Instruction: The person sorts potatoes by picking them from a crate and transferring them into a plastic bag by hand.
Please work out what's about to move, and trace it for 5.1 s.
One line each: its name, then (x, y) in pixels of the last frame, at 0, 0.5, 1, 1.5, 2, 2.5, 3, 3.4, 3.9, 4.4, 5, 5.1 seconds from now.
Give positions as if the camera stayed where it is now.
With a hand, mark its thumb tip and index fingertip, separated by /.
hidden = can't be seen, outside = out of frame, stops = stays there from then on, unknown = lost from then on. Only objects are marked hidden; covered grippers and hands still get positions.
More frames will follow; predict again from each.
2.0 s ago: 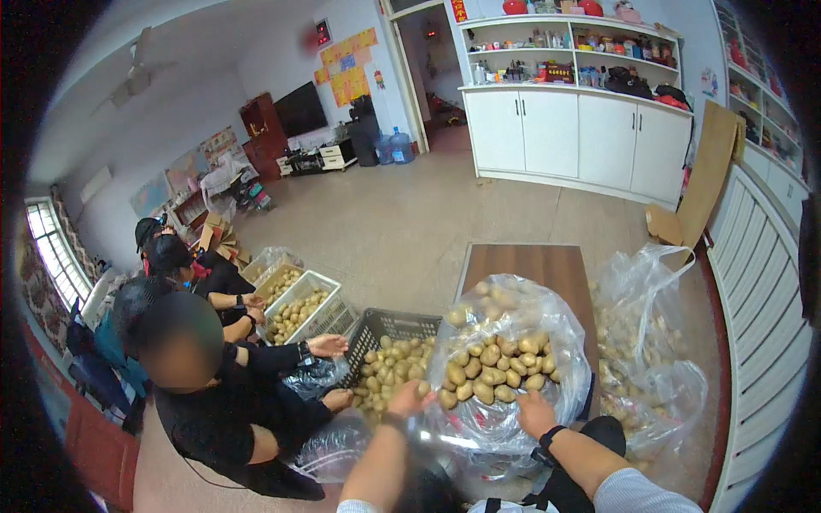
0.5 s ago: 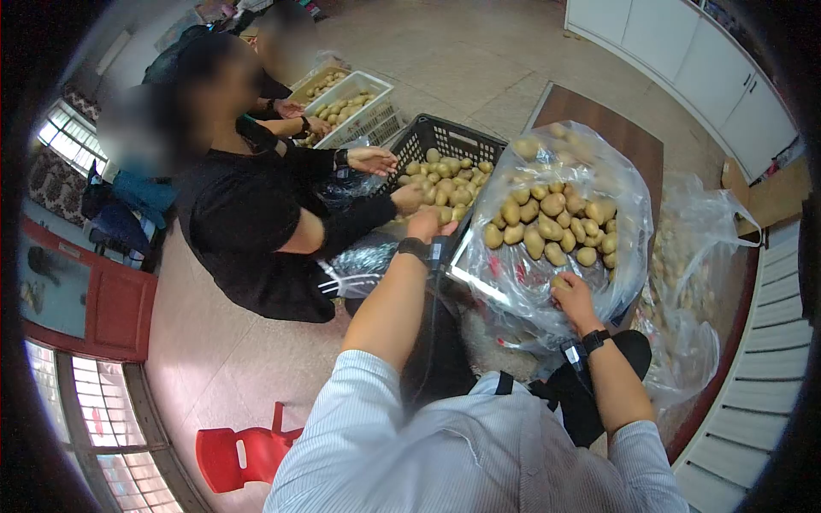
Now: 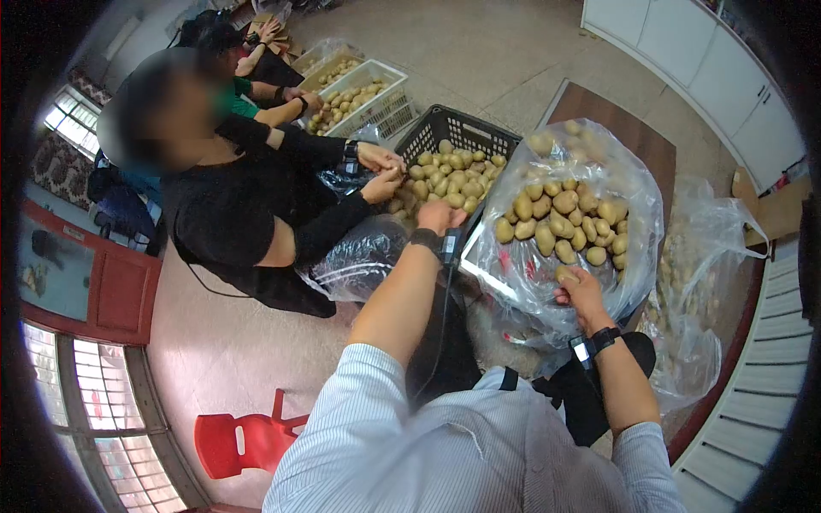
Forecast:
yellow potato: (566, 274) (529, 249) (512, 225) hidden hidden hidden hidden hidden hidden hidden hidden hidden
left hand: (448, 202)/(451, 202) (520, 219)/(516, 224) (510, 211)/(511, 216) (459, 219)/(457, 212) (509, 261)/(481, 267) (548, 265)/(534, 278) (539, 286)/(525, 286) (528, 294)/(519, 298) (526, 283)/(517, 279) (518, 205)/(516, 204) (493, 191)/(491, 196) (496, 195)/(495, 199)
right hand: (562, 278)/(562, 270) (537, 252)/(530, 253) (543, 267)/(548, 259) (615, 292)/(637, 291) (596, 294)/(594, 302) (575, 280)/(567, 284) (572, 290)/(565, 289) (565, 304)/(557, 304) (563, 310)/(556, 318) (593, 307)/(593, 302) (558, 260)/(565, 235) (554, 257)/(558, 231)

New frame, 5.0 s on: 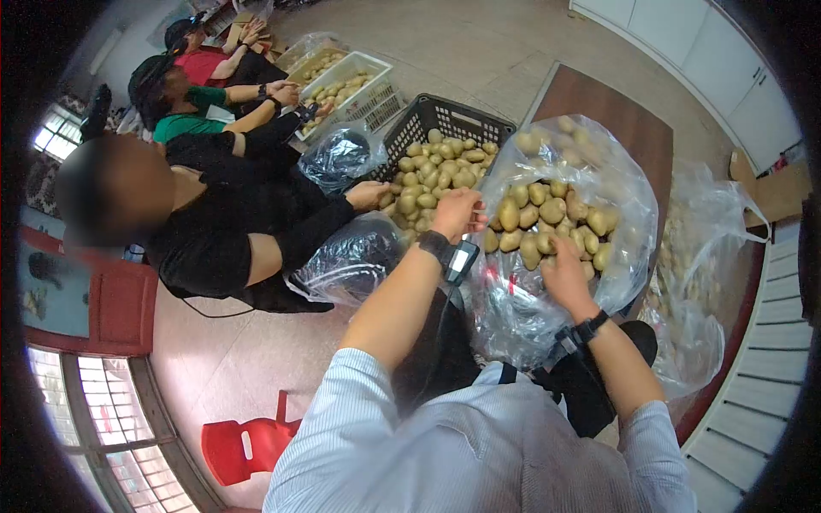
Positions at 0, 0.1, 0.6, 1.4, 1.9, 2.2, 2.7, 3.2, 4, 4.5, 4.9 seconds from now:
yellow potato: (546, 242) (546, 242) (544, 242) (522, 231) (489, 210) (462, 197) (448, 200) (440, 201) hidden hidden hidden
left hand: (479, 195)/(478, 199) (483, 199)/(483, 203) (497, 202)/(496, 208) (532, 225)/(528, 232) (502, 205)/(500, 207) (469, 191)/(471, 191) (460, 213)/(455, 202) (453, 212)/(440, 201) (457, 191)/(458, 201) (462, 201)/(465, 202) (465, 201)/(468, 203)
right hand: (549, 263)/(556, 237) (545, 260)/(549, 233) (552, 257)/(548, 234) (524, 241)/(529, 220) (529, 268)/(536, 241) (533, 273)/(534, 245) (534, 276)/(528, 256) (539, 283)/(532, 265) (536, 289)/(531, 277) (533, 286)/(528, 275) (535, 290)/(535, 271)

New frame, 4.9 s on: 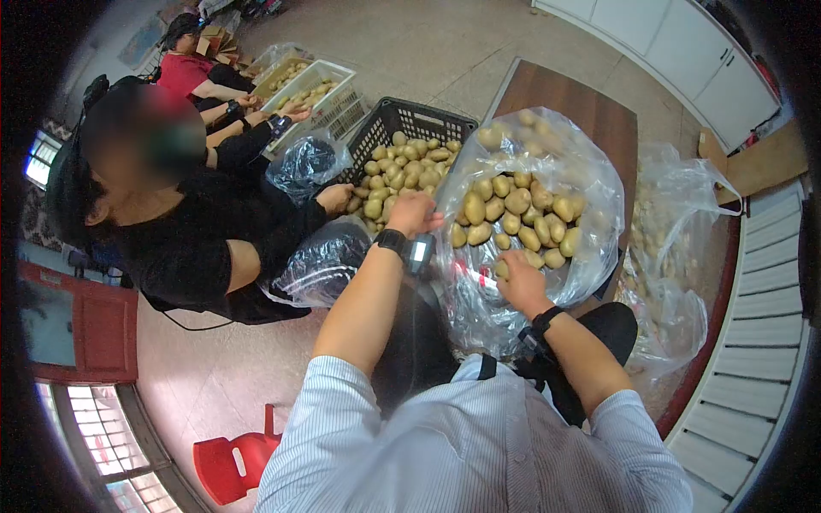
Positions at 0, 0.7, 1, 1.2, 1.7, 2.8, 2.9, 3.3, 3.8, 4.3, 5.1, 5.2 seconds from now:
large oblong potato: (503, 268) (487, 234) (482, 226) (474, 233) (455, 210) (407, 200) (405, 200) (395, 202) hidden hidden hidden hidden
yellow potato: hidden hidden hidden hidden hidden (523, 263) (523, 263) (525, 262) (525, 265) (505, 244) (460, 212) (446, 207)
left hand: (429, 197)/(432, 199) (458, 202)/(458, 210) (470, 209)/(471, 218) (477, 223)/(474, 228) (451, 196)/(453, 204) (400, 187)/(404, 198) (397, 189)/(402, 198) (397, 204)/(389, 209) (426, 193)/(426, 194) (468, 209)/(465, 211) (459, 196)/(458, 200) (445, 192)/(447, 196)
right hand: (505, 279)/(504, 260) (494, 230)/(488, 223) (493, 226)/(484, 219) (488, 229)/(481, 226) (511, 250)/(514, 246) (532, 273)/(528, 259) (533, 273)/(528, 259) (532, 272)/(529, 259) (529, 274)/(529, 262) (511, 248)/(503, 244) (511, 259)/(516, 250) (524, 257)/(527, 241)

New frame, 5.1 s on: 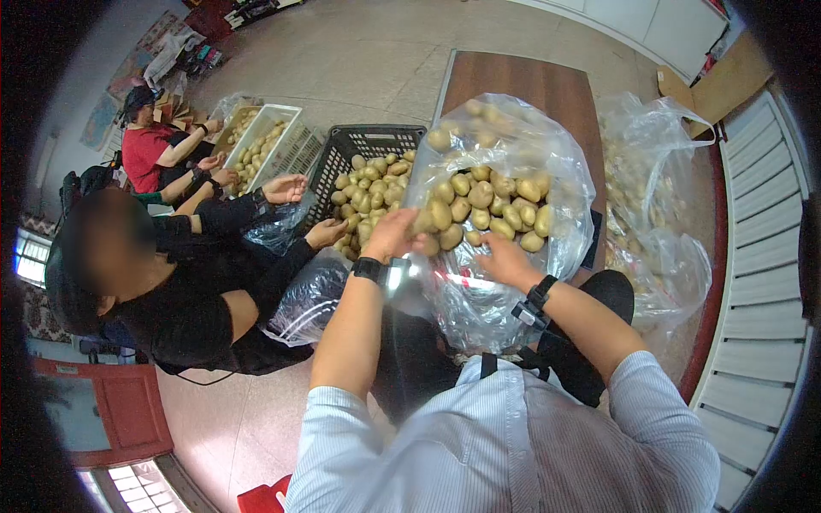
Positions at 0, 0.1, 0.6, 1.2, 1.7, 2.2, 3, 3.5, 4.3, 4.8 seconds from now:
yellow potato: (421, 223) (408, 222) (380, 221) (374, 226) hidden hidden hidden hidden hidden hidden
yellow potato: hidden hidden hidden hidden hidden (493, 255) (447, 239) (429, 233) (381, 222) (380, 224)
left hand: (415, 209)/(417, 212) (402, 208)/(407, 210) (373, 217)/(373, 217) (364, 221)/(368, 223) (369, 231)/(364, 234) (378, 213)/(383, 219) (437, 224)/(443, 229) (432, 218)/(435, 224) (369, 211)/(381, 216) (367, 215)/(378, 217)
right hand: (484, 255)/(487, 245) (497, 249)/(496, 233) (500, 254)/(492, 235) (501, 261)/(497, 252) (500, 276)/(495, 257) (489, 265)/(491, 244) (444, 239)/(442, 246) (473, 240)/(476, 238) (529, 232)/(542, 206) (525, 247)/(529, 222)

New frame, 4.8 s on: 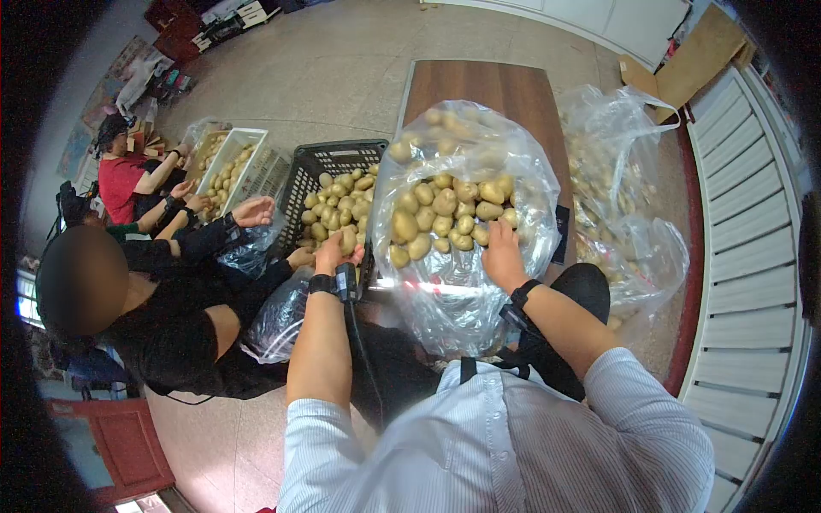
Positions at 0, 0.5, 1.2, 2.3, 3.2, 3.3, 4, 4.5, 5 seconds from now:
yellow potato: hidden hidden (464, 237) (418, 247) (360, 230) (355, 231) (339, 244) hidden hidden
left hand: (335, 231)/(345, 233) (341, 245)/(337, 243) (357, 232)/(359, 232) (408, 245)/(415, 247) (349, 226)/(357, 225) (347, 229)/(354, 229) (335, 251)/(332, 249) (342, 233)/(344, 233) (361, 230)/(362, 229)
right hand: (492, 248)/(494, 223) (491, 247)/(491, 226) (463, 245)/(467, 225) (412, 260)/(412, 239) (481, 264)/(483, 241) (483, 266)/(486, 242) (491, 262)/(492, 244) (493, 251)/(496, 240) (487, 233)/(484, 216)

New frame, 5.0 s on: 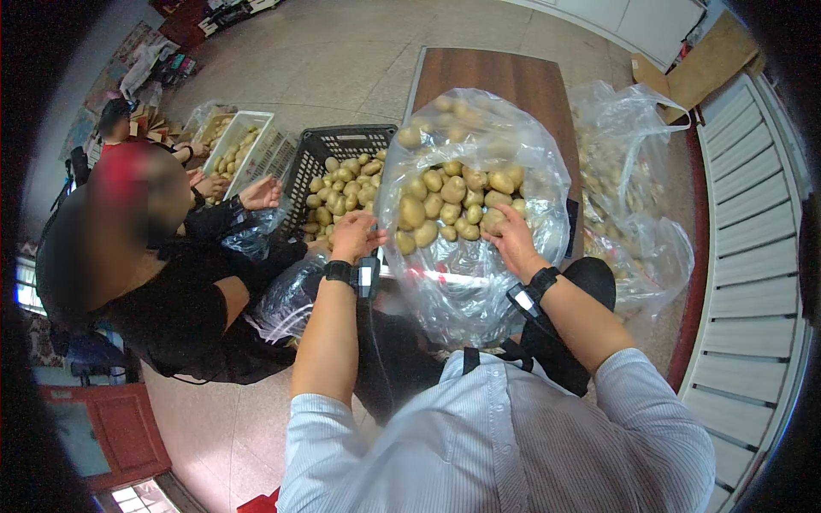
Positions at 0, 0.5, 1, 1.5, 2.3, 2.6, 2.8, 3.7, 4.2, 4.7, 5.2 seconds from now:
yellow potato: (493, 222) (437, 236) (424, 231) (404, 223) (360, 223) (362, 223) (362, 224) (347, 230) hidden hidden hidden
knobby yellow potato: hidden hidden hidden hidden (519, 206) (517, 209) (514, 214) (496, 224) (488, 224) (451, 234) (408, 224)
left hand: (369, 215)/(369, 214) (419, 223)/(422, 225) (420, 219)/(424, 222) (404, 211)/(407, 213) (353, 210)/(360, 213) (354, 211)/(361, 214) (354, 213)/(361, 215) (351, 225)/(349, 225) (356, 223)/(352, 221) (413, 221)/(414, 219) (408, 212)/(415, 211)
right hand: (496, 223)/(494, 205) (436, 243)/(434, 232) (459, 234)/(461, 235) (505, 240)/(517, 224) (517, 208)/(535, 183) (518, 210)/(531, 186) (518, 220)/(527, 199) (507, 228)/(511, 217) (497, 230)/(499, 214) (476, 236)/(467, 216) (460, 233)/(454, 219)

